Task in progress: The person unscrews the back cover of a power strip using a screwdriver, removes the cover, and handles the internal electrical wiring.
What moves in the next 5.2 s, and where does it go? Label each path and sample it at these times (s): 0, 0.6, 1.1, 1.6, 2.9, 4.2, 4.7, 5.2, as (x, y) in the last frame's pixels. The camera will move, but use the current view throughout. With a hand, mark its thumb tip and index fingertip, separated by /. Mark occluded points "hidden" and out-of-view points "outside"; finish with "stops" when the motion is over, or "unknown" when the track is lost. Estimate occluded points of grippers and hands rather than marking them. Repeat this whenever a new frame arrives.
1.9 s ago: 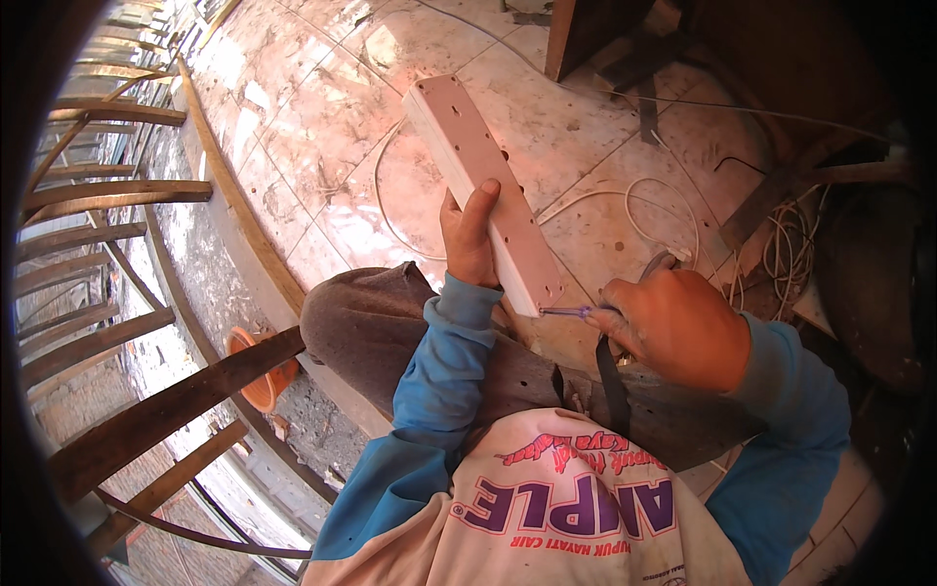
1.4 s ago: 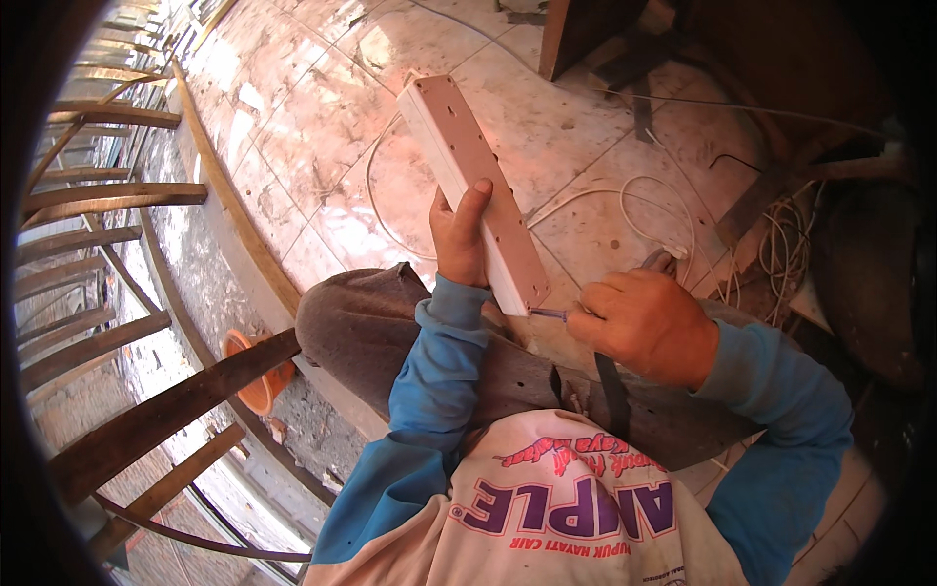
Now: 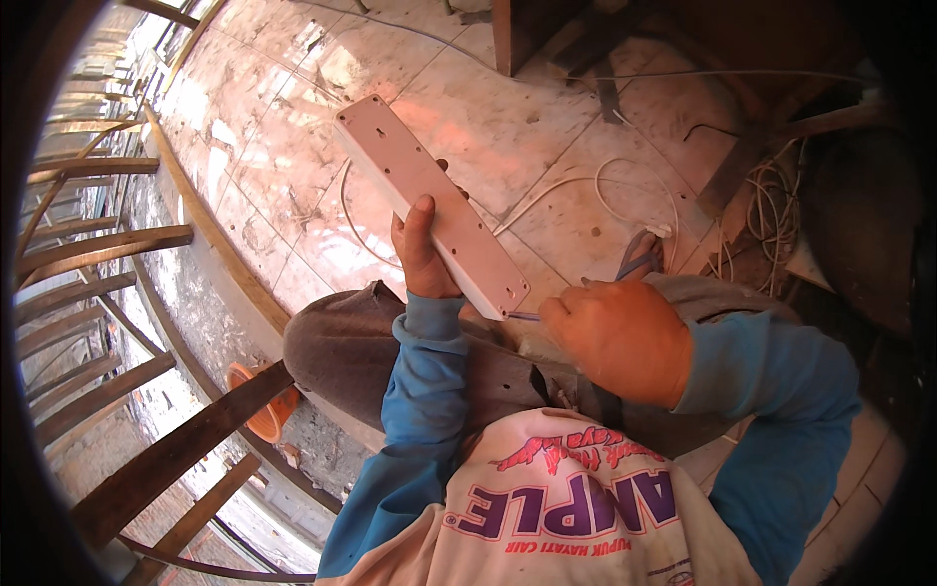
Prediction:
white power strip body: (414, 217) (416, 212) (413, 212) (424, 210) (427, 211) (432, 213) (442, 211) (436, 219)
white power strip back cover: (436, 207) (435, 203) (437, 204) (452, 202) (453, 204) (455, 199) (464, 197) (457, 205)
purple-handled screwdriver: (537, 318) (525, 313) (523, 312) (551, 310) (546, 310) (504, 321) (532, 314) (517, 327)
left hand: (424, 199)/(437, 171) (424, 200)/(437, 170) (425, 200)/(438, 170) (444, 195)/(453, 174) (435, 191)/(453, 164) (437, 189)/(459, 166) (449, 187)/(468, 174) (442, 196)/(457, 172)
right hand: (568, 340)/(569, 324) (561, 327)/(557, 314) (560, 330)/(554, 315) (568, 320)/(571, 304) (564, 318)/(557, 297) (532, 326)/(529, 312) (547, 322)/(528, 299) (548, 327)/(533, 314)

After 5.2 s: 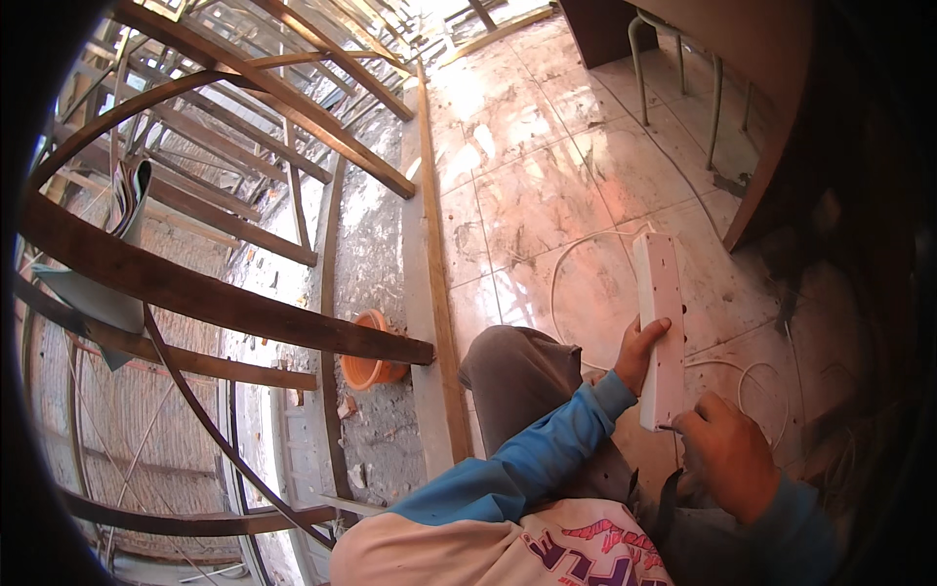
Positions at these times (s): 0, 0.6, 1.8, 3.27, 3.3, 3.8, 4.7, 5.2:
white power strip body: (647, 330) (643, 322) (643, 327) (627, 317) (629, 315) (630, 314) (629, 322) (630, 323)
white power strip back cover: (666, 330) (656, 326) (656, 328) (647, 315) stops
purple-handled screwdriver: (672, 428) (681, 422) (692, 419) (696, 417) (696, 418) (685, 413) stops
left hand: (664, 318)/(677, 307) (658, 314)/(677, 304) (651, 308)/(670, 290) (646, 311)/(652, 291) (646, 311)/(652, 290) (646, 314)/(652, 288) (640, 307)/(654, 287) (641, 307)/(655, 290)
right hand: (689, 438)/(687, 424) (702, 438)/(702, 429) (714, 440)/(712, 423) (696, 424)/(703, 414) (697, 423)/(703, 415) (694, 433)/(698, 423) (703, 420)/(711, 409) (699, 421)/(719, 415)

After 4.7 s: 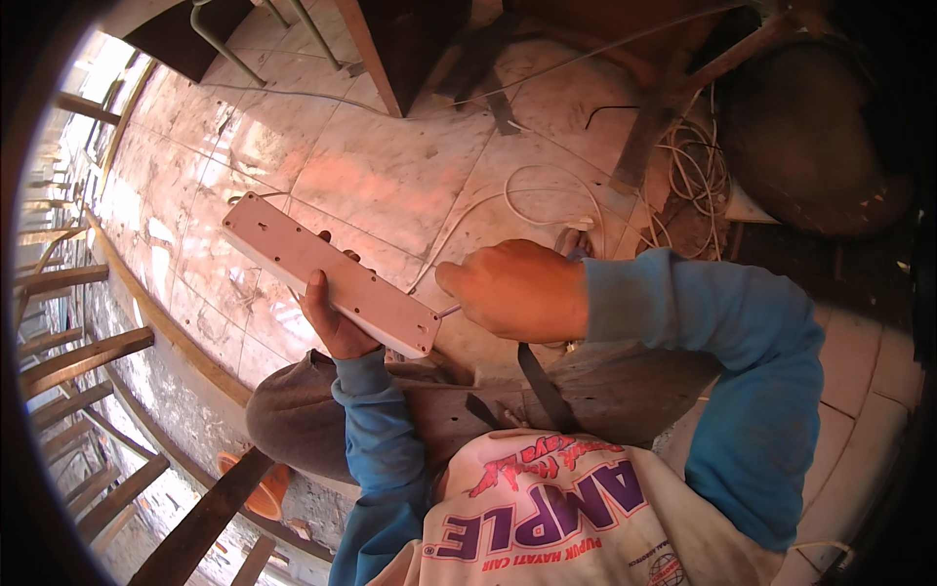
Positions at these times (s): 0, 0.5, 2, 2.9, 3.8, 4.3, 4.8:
left hand: (312, 277)/(320, 238) (315, 274)/(324, 239) (299, 279)/(318, 231) stops
right hand: (471, 306)/(469, 287) (466, 312)/(483, 284) (458, 329)/(438, 309) (486, 326)/(471, 307) (467, 330)/(446, 310) (456, 330)/(444, 312) (473, 324)/(460, 305)

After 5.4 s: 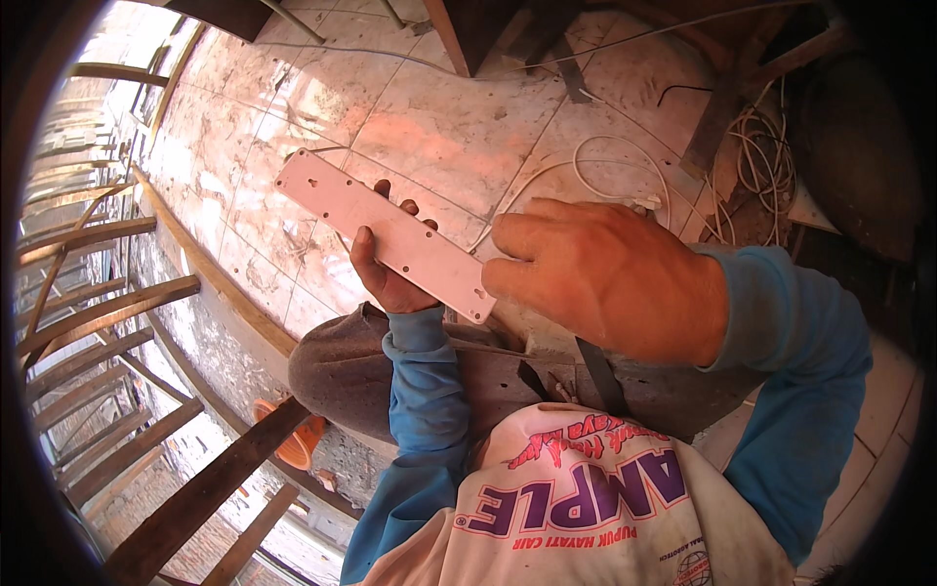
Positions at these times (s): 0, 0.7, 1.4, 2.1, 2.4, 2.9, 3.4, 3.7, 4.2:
white power strip body: (382, 252) (382, 252) (384, 250) (397, 246) (438, 232) (482, 231) (492, 241) (490, 236) (487, 235)
white power strip back cover: (391, 236) (391, 236) (395, 234) (414, 232) (458, 218) (511, 227) (510, 214) (517, 222) (536, 203)
purple-handled screwdriver: hidden hidden (504, 259) (448, 201) (482, 194) (491, 182) (492, 172) (498, 167) (507, 145)
left hand: (359, 239)/(374, 184) (357, 238)/(371, 185) (342, 245)/(369, 182) (363, 236)/(417, 191) (412, 231)/(463, 191) (458, 231)/(509, 217) (447, 222)/(504, 207) (444, 219)/(497, 197) (436, 221)/(493, 195)
right hand: (531, 295)/(519, 274) (545, 289)/(532, 266) (546, 270)/(549, 247) (477, 205)/(495, 201) (466, 251)/(500, 190) (479, 240)/(516, 191) (486, 229)/(513, 183) (487, 220)/(512, 185) (502, 181)/(515, 191)

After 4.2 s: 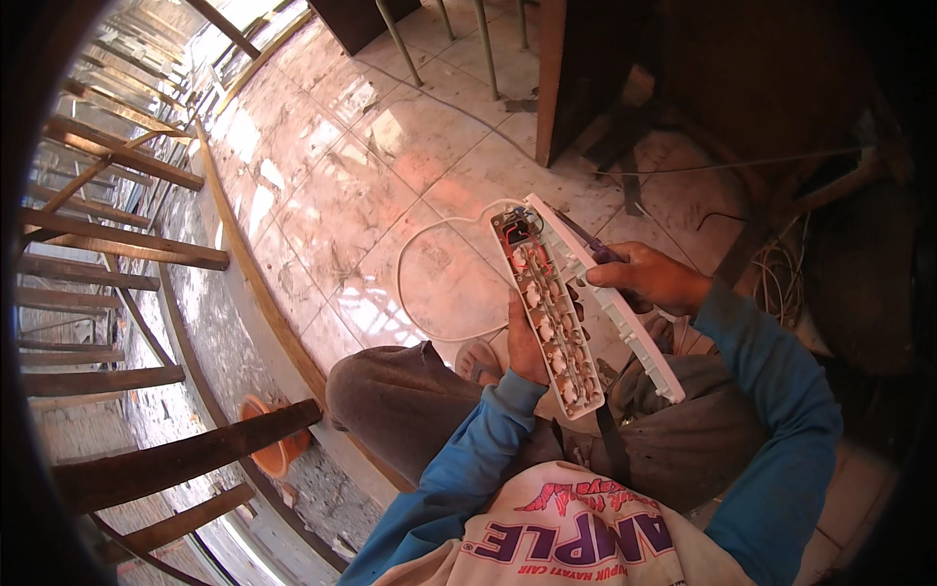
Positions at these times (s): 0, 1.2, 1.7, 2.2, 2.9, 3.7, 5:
white power strip body: (548, 314) (557, 329) (509, 423) (506, 432) (509, 439) (496, 433) (497, 435)
white power strip back cover: (605, 297) (601, 302) (571, 390) (549, 408) (544, 426) (530, 402) (534, 397)
purple-handled screwdriver: (594, 246) (602, 256) (576, 350) (574, 362) (561, 375) (554, 357) (552, 327)
left hand: (506, 290)/(559, 281) (519, 299)/(575, 291) (481, 412)/(525, 389) (491, 463)/(512, 418) (452, 365)/(451, 324) (453, 353)/(448, 342) (460, 352)/(449, 340)
right hand: (587, 274)/(588, 283) (598, 297)/(598, 280) (572, 402)/(569, 366) (567, 426)/(560, 387) (554, 432)/(552, 392) (543, 418)/(533, 361) (546, 382)/(539, 358)

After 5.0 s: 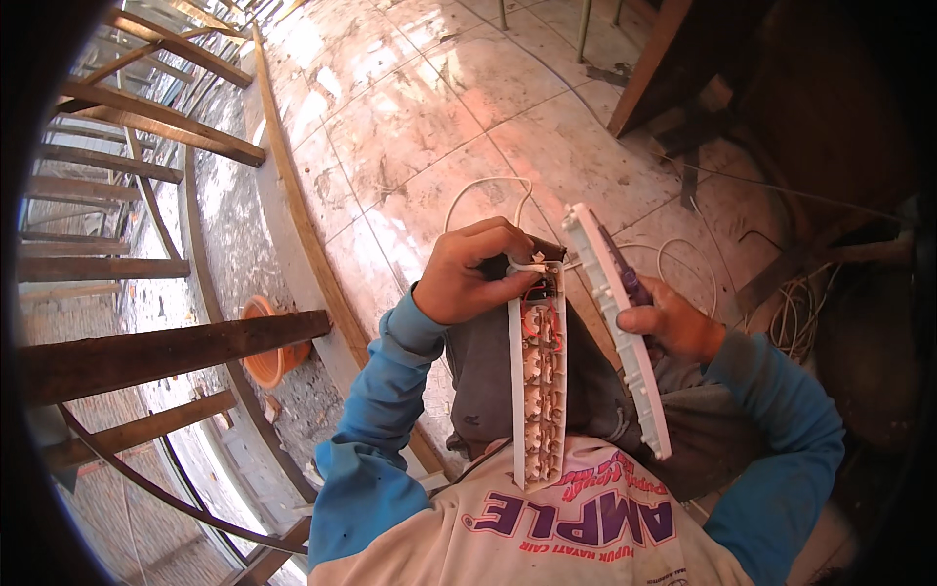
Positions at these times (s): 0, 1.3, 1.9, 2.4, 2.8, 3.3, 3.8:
white power strip body: (539, 375) (510, 371) (523, 374) (565, 377) (600, 364) (599, 361) (591, 362)
white power strip back cover: (619, 328) (607, 304) (622, 325) (622, 325) hidden hidden hidden
purple-handled screwdriver: (625, 274) (623, 273) (629, 281) (641, 298) hidden hidden hidden
white power cord: (490, 180) (490, 180) (490, 180) (590, 255) (690, 243) (693, 265) (673, 270)
left hand: (529, 277)/(523, 261) (482, 286)/(470, 240) (497, 289)/(503, 266) (556, 289)/(570, 264) (634, 306)/(652, 269) (639, 310)/(645, 273) (617, 286)/(634, 278)
right hand: (615, 323)/(602, 303) (617, 278)/(631, 280) (553, 232)/(543, 215) (597, 267)/(588, 258) (693, 259)/(690, 245) (691, 280)/(684, 266) (673, 287)/(665, 275)

